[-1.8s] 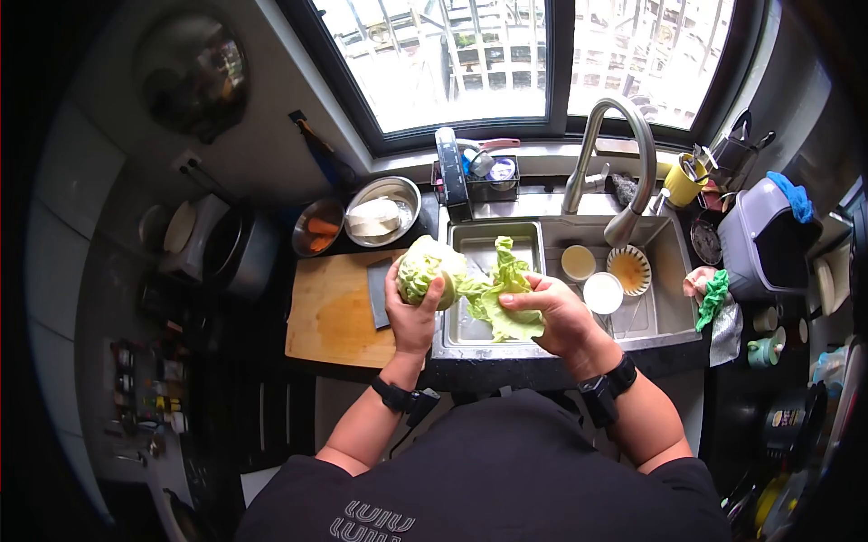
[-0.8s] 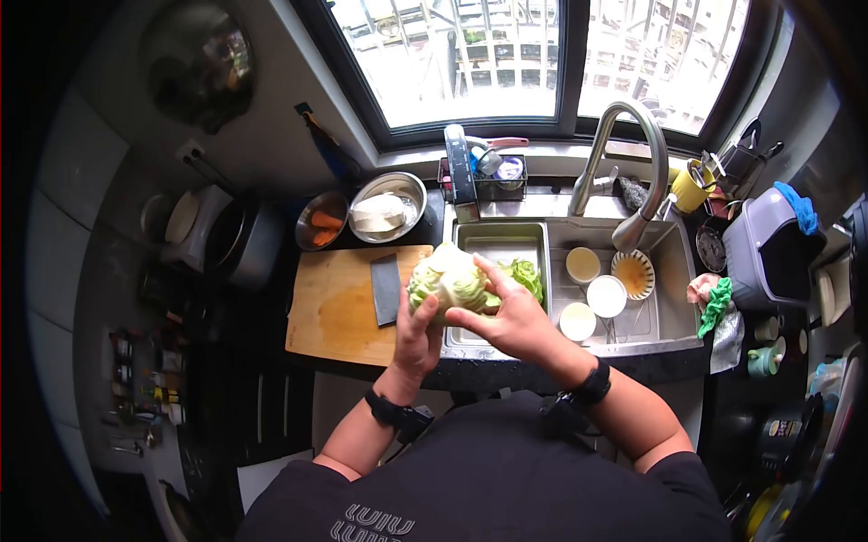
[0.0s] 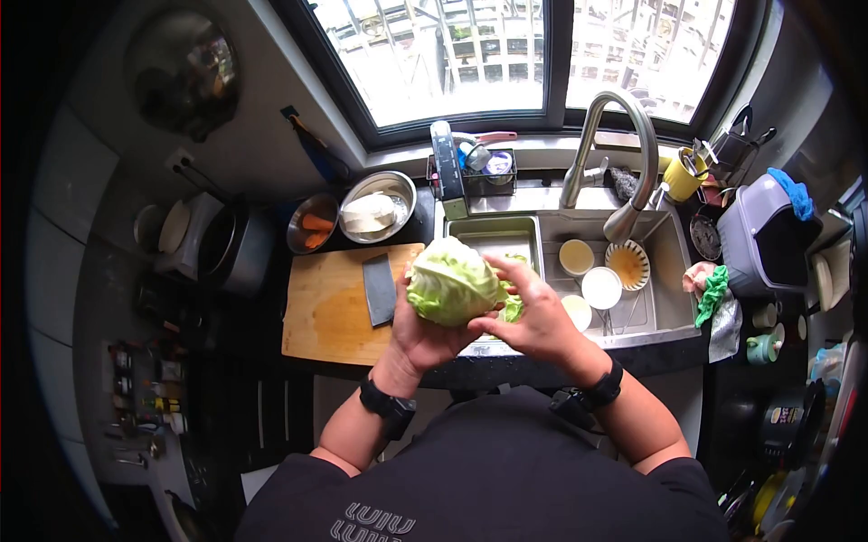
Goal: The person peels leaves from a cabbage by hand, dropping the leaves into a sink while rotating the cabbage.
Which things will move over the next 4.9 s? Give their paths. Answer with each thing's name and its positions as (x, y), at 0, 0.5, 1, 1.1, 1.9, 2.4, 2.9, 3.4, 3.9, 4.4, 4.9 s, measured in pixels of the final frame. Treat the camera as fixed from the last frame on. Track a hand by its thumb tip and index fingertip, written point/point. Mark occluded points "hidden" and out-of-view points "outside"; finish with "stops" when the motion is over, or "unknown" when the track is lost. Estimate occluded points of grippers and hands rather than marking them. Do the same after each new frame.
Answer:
green cabbage head: (452, 282) (457, 284) (470, 286) (469, 288) (457, 289) (469, 287) (471, 288) (476, 295) (478, 302) (477, 307) (478, 311)
left hand: (408, 262)/(476, 261) (398, 261)/(458, 252) (442, 295)/(451, 261) (448, 301)/(457, 265) (409, 257)/(474, 259) (435, 285)/(469, 261) (447, 277)/(474, 271) (448, 281)/(476, 281) (452, 288)/(476, 287) (457, 296)/(478, 287) (455, 296)/(479, 290)
right hand: (474, 322)/(491, 251) (479, 307)/(488, 251) (471, 311)/(487, 251) (476, 307)/(489, 252) (478, 333)/(485, 256) (485, 325)/(493, 257) (515, 275)/(515, 257) (511, 286)/(514, 272) (514, 292)/(514, 272) (508, 297)/(510, 280) (518, 295)/(516, 282)

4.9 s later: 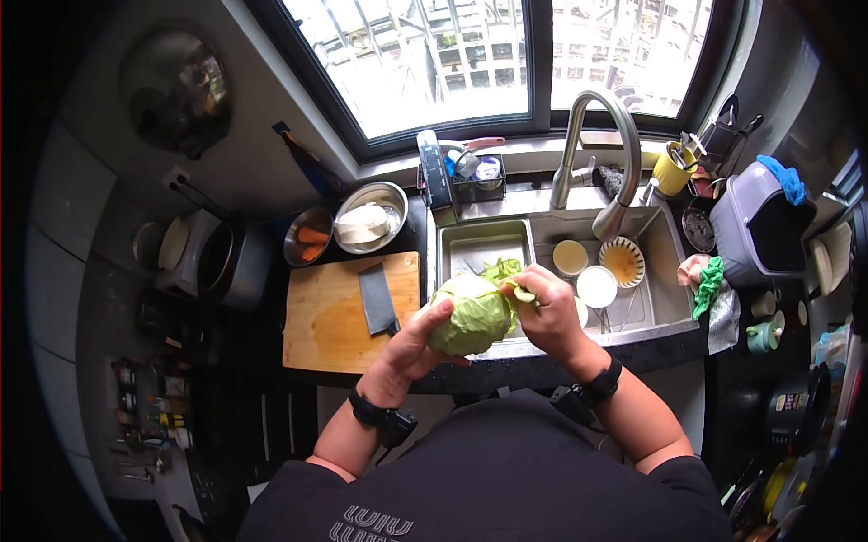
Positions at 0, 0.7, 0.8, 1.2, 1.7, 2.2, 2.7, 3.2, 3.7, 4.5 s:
green cabbage head: (469, 314) (465, 318) (466, 319) (468, 322) (477, 332) (478, 334) (486, 330) (452, 313) (459, 298) (456, 302)
cabbage leaf: (505, 280) (505, 273) (506, 276) (506, 274) (521, 290) (520, 301) (512, 302) (504, 302) hidden hidden
left hand: (446, 300)/(470, 294) (424, 293)/(472, 296) (421, 291)/(474, 295) (419, 293)/(482, 298) (450, 311)/(479, 314) (458, 319)/(479, 315) (450, 313)/(484, 310) (400, 292)/(458, 288) (419, 280)/(465, 279) (427, 292)/(462, 279)
right hand: (508, 297)/(505, 284) (498, 297)/(501, 285) (499, 299)/(496, 284) (506, 309)/(498, 305) (510, 319)/(502, 308) (505, 326)/(495, 306) (490, 344)/(481, 329) (495, 274)/(504, 233) (465, 304)/(475, 266) (536, 256)/(522, 267)

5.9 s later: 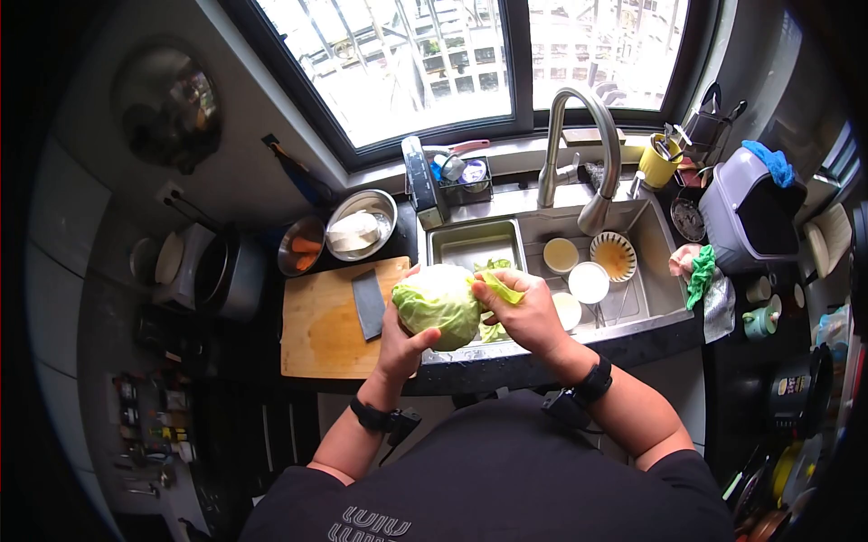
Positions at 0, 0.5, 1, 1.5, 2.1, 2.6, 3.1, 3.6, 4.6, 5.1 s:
cabbage leaf: (496, 286) (502, 269) (502, 253) stops
left hand: (441, 333)/(417, 272) (384, 296)/(427, 277) (373, 289)/(436, 271) (428, 298)/(446, 281) (455, 315)/(417, 271) (456, 324)/(418, 275) (439, 307)/(436, 275) (397, 289)/(439, 280) (395, 313)/(431, 289) (396, 303)/(444, 292)
right hand: (476, 286)/(475, 281) (494, 281)/(491, 282) (445, 311)/(450, 256) (466, 305)/(463, 266) (485, 298)/(472, 273) (480, 314)/(466, 296) (489, 305)/(476, 293) (485, 315)/(470, 298) (454, 328)/(436, 285) (468, 319)/(452, 281)

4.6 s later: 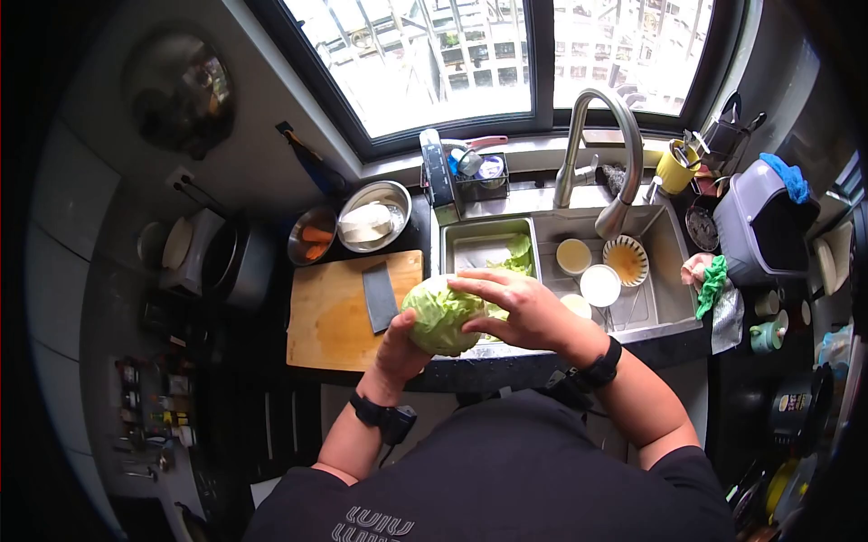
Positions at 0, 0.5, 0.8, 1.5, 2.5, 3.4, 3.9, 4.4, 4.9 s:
green cabbage head: (442, 314) (454, 321) (458, 302) (458, 299) (458, 298) (459, 306) (434, 289) (432, 295) (454, 281)
cabbage leaf: hidden hidden hidden hidden (493, 284) (515, 289) (525, 280) (507, 254) (507, 254)
left hand: (408, 310)/(445, 287) (409, 299)/(457, 290) (449, 328)/(451, 281) (468, 310)/(448, 271) (482, 323)/(445, 268) (474, 335)/(448, 270) (431, 306)/(420, 258) (410, 305)/(432, 269) (449, 305)/(429, 264)
right hand: (468, 328)/(451, 284) (482, 319)/(468, 280) (496, 294)/(486, 264) (497, 302)/(491, 282) (497, 301)/(493, 280) (499, 307)/(490, 292) (515, 285)/(508, 276) (464, 280)/(469, 242) (462, 293)/(485, 249)

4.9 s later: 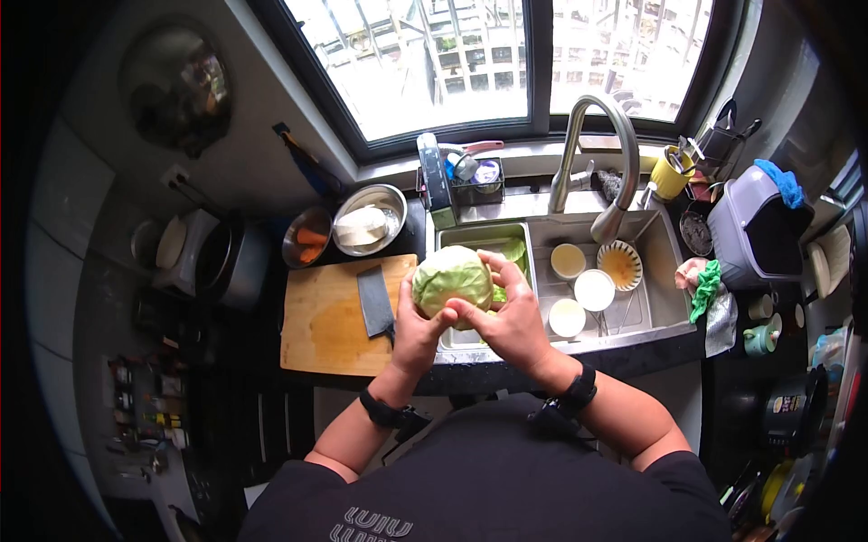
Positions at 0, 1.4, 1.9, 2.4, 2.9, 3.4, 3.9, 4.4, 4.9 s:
green cabbage head: (452, 285) (446, 290) (452, 293) (457, 278) (458, 286) (456, 293) (449, 293) (449, 304) (458, 313)
left hand: (446, 309)/(426, 268) (425, 291)/(442, 269) (407, 268)/(461, 262) (451, 290)/(454, 262) (418, 299)/(457, 260) (463, 344)/(435, 246) (456, 341)/(427, 248) (424, 322)/(443, 266) (445, 338)/(448, 269)
right hand: (459, 297)/(482, 253) (480, 308)/(482, 266) (459, 346)/(468, 265) (490, 290)/(497, 270) (463, 330)/(489, 255) (474, 338)/(476, 289) (485, 316)/(486, 295) (478, 331)/(481, 293) (484, 351)/(505, 318)

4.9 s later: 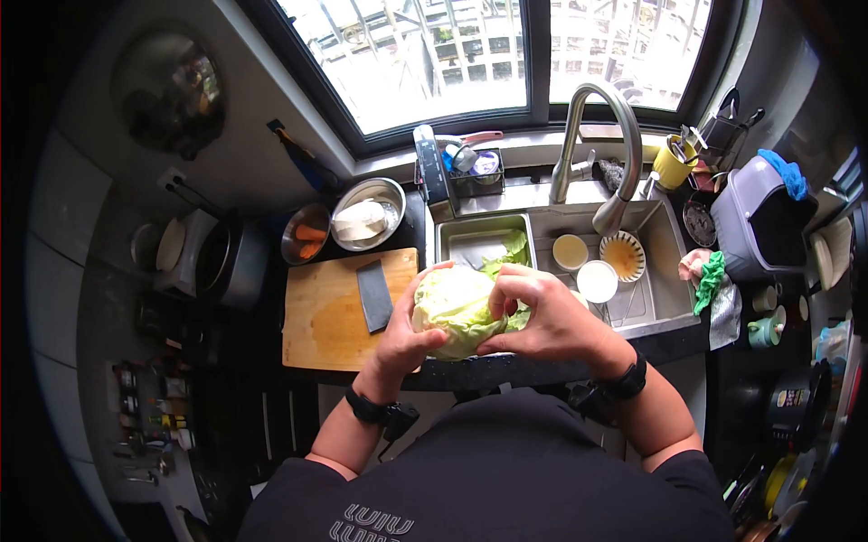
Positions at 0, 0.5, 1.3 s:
left hand: (444, 337)/(447, 265) (437, 294)/(453, 272) (426, 277)/(466, 282)
right hand: (484, 349)/(506, 316) (471, 337)/(491, 309) (477, 343)/(486, 291)

